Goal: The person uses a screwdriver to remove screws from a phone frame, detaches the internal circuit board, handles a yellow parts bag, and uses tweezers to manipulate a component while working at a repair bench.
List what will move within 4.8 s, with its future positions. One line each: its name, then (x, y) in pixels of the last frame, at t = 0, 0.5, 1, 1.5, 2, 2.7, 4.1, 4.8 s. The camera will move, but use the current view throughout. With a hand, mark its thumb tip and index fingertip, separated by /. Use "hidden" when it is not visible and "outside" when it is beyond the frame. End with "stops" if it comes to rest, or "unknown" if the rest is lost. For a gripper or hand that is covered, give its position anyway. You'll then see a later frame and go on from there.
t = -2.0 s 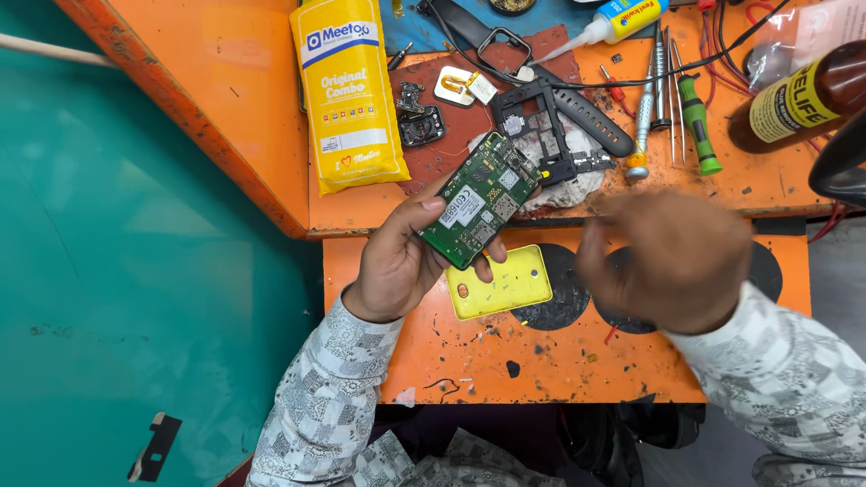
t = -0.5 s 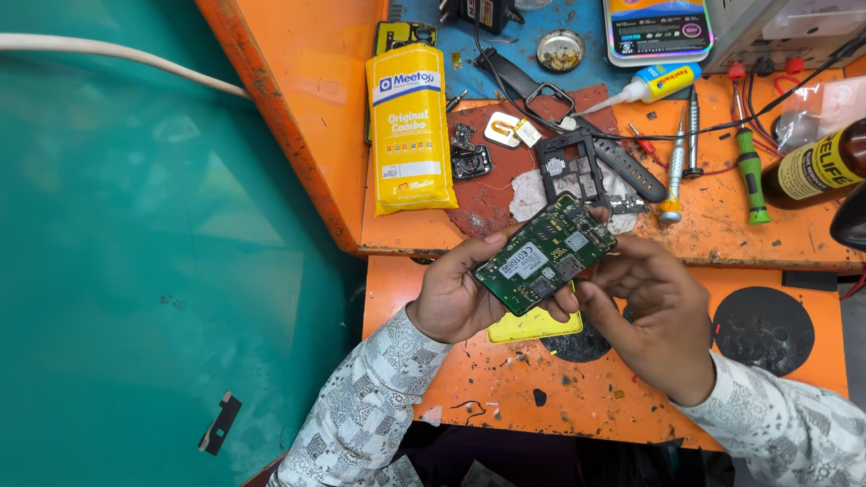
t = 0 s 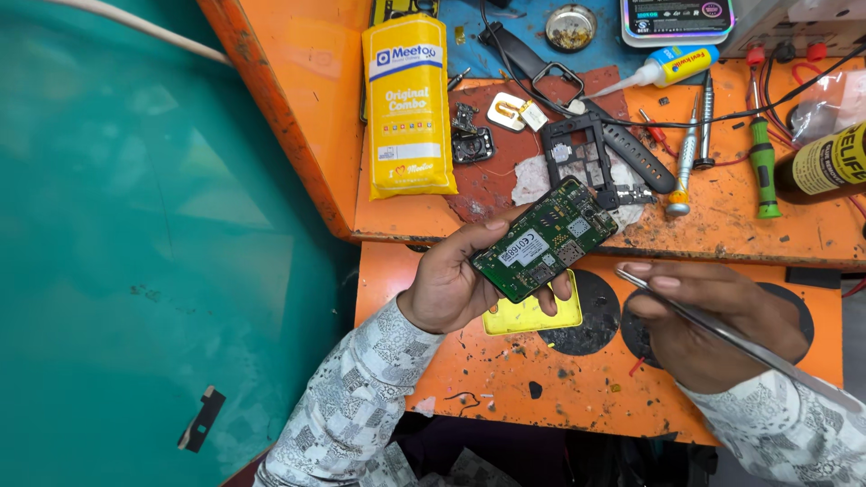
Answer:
green phone circuit board: (544, 239) (550, 247) (562, 257) (564, 261) (555, 253) (559, 255) (562, 257) (571, 269)
long metal tweezers: (737, 338) (710, 324) (730, 316) (733, 330) (736, 336) (732, 343) (711, 347) (702, 363)
left hand: (497, 221)/(566, 221) (514, 235)/(574, 214) (530, 246)/(591, 222) (517, 240)/(585, 240) (511, 231)/(579, 232) (520, 240)/(583, 224) (518, 236)/(582, 250) (527, 240)/(588, 263)
right hand: (631, 292)/(658, 278) (615, 267)/(642, 262) (636, 267)/(647, 263) (642, 283)/(663, 274) (629, 286)/(673, 284) (623, 277)/(655, 282) (622, 289)/(659, 296) (620, 318)/(657, 313)

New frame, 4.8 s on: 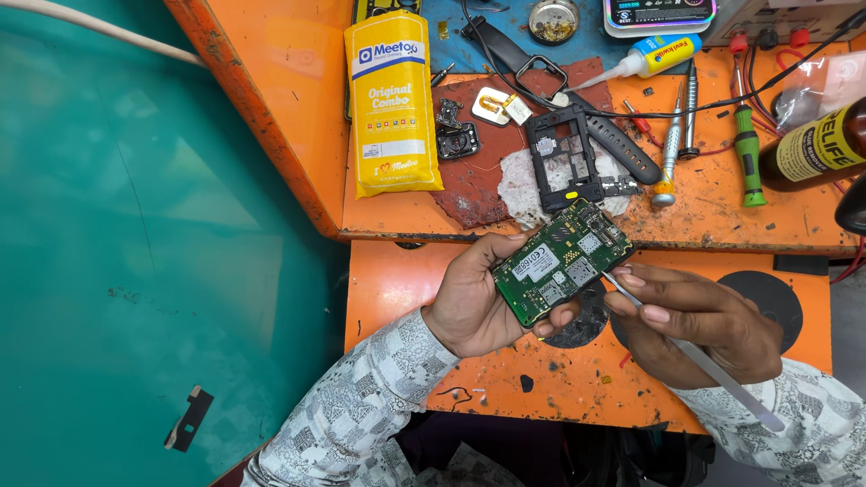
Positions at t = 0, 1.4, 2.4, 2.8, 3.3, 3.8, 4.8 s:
green phone circuit board: (562, 262) (553, 250) (568, 261) (558, 264) (540, 331) (525, 344) (530, 342)
black phone front frame with glass: hidden hidden (564, 248) (553, 234) (544, 238) (525, 230) (523, 231)
long metal tweezers: (693, 352) (728, 330) (720, 278) (719, 263) (693, 445) (665, 455) (674, 451)
left hand: (518, 235)/(578, 256) (504, 237)/(573, 224) (518, 267)/(578, 240) (507, 252)/(568, 235) (484, 244)/(543, 214) (460, 262)/(520, 221) (458, 264)/(518, 218)
right hand: (612, 310)/(648, 303) (647, 297)/(666, 286) (623, 257)/(629, 245) (625, 260)/(623, 252) (608, 364)/(613, 348) (607, 400)/(592, 391) (619, 385)/(603, 375)

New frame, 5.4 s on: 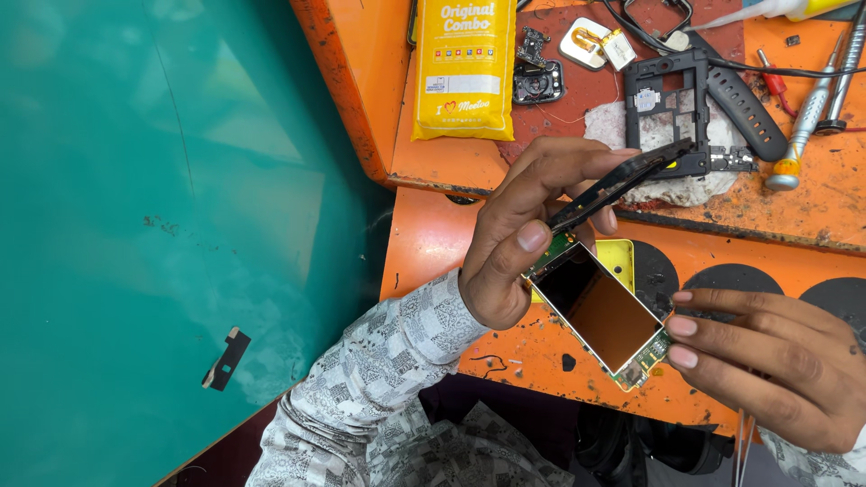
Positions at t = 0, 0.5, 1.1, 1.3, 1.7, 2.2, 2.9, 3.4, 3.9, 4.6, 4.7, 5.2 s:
green phone circuit board: (597, 311) (600, 321) (606, 321) (605, 318) (603, 317) (605, 315) (666, 209) (654, 214) (646, 223) (658, 217) (669, 209) (679, 205)
black phone front frame with glass: (620, 185) (618, 211) (643, 216) (639, 210) (633, 210) (622, 211) (577, 141) (546, 111) (548, 115) (574, 92) (584, 124) (584, 124)
long metal tweezers: (743, 446) (744, 454) (750, 457) (752, 459) (751, 456) (748, 448) (844, 268) (836, 274) (834, 288) (849, 289) (859, 284) (853, 281)
left hand: (534, 226)/(610, 172) (522, 250)/(606, 191) (542, 250)/(617, 189) (544, 242)/(617, 188) (542, 243)/(616, 184) (541, 239)/(619, 180) (528, 137)/(560, 101) (535, 105)/(520, 70) (580, 156)/(534, 62) (579, 124)/(547, 59) (565, 138)/(554, 97) (595, 194)/(600, 188)
right hand: (684, 367)/(680, 342) (685, 369)/(677, 352) (687, 369)/(690, 351) (686, 372)/(690, 351) (687, 374)/(686, 350) (694, 365)/(689, 342) (745, 233)/(746, 227) (731, 238)/(733, 234) (725, 245)/(727, 241) (736, 241)/(745, 234) (747, 237)/(758, 229) (749, 230)/(759, 219)

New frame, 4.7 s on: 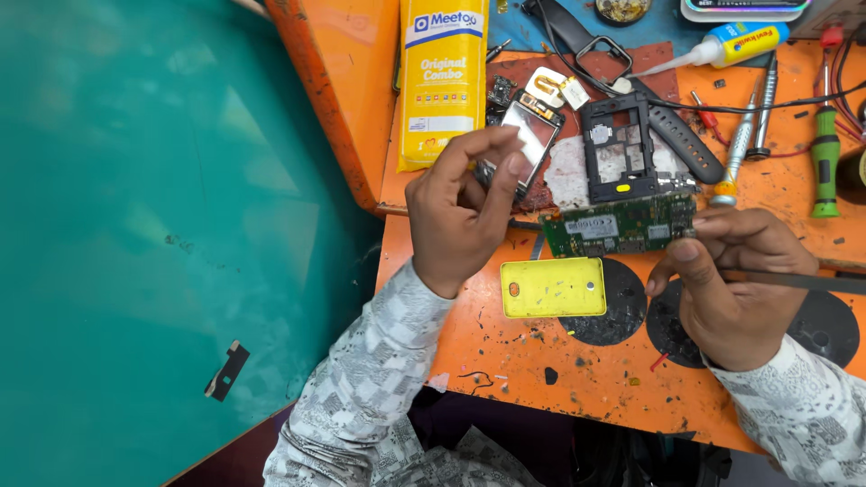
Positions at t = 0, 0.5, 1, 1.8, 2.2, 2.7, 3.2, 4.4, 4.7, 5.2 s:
green phone circuit board: (620, 226) (624, 221) (622, 221) (629, 229) (623, 229) (685, 269) (618, 294) (573, 327) (546, 350) (528, 360)
yellow phone back cover: (553, 287) (553, 287) (553, 287) (553, 287) (553, 287) (553, 287) (549, 271) (575, 109) stops
long metal tweezers: (781, 280) (776, 277) (773, 284) (777, 297) (777, 286) hidden hidden (555, 336) (572, 326) (655, 333)
left hand: (520, 169)/(509, 137) (549, 215)/(555, 210) (555, 212)/(550, 203) (557, 223)/(551, 211) (554, 226)/(548, 217) (602, 296)/(577, 281) (539, 335)/(546, 276) (549, 274)/(558, 221) (515, 375)/(520, 309) (513, 388)/(500, 344)
right hand: (685, 246)/(695, 238) (687, 239)/(695, 230) (681, 245)/(694, 238) (690, 250)/(712, 237) (684, 247)/(693, 240) (762, 255)/(737, 246) (622, 256)/(617, 227) (546, 303)/(553, 289) (562, 335)/(579, 289) (681, 359)/(677, 337)

